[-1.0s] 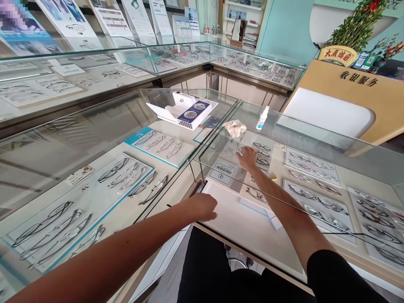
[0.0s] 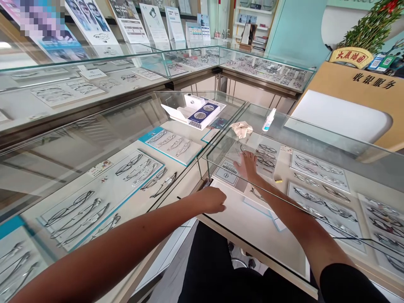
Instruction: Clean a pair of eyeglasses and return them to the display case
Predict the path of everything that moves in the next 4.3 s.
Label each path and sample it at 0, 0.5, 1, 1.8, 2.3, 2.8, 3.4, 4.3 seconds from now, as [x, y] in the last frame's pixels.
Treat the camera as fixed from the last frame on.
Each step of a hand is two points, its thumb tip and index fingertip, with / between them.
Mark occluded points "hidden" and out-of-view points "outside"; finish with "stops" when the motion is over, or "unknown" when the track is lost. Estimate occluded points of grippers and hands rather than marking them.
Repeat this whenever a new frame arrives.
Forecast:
display case drawer with wooden edge: [254, 228] [242, 219] [243, 213] [256, 199] stops
left hand: [224, 208]/[216, 209] [233, 196]/[218, 196] [183, 212]/[173, 209] [117, 240]/[91, 217] [119, 239]/[92, 215] [121, 240]/[97, 214] [129, 239]/[88, 220] outside
right hand: [235, 161]/[238, 156] [263, 256]/[258, 231] [280, 241]/[274, 217] [291, 193]/[298, 173] [285, 192]/[289, 170] [264, 188]/[262, 163] [220, 172]/[217, 149] [202, 159]/[186, 153]

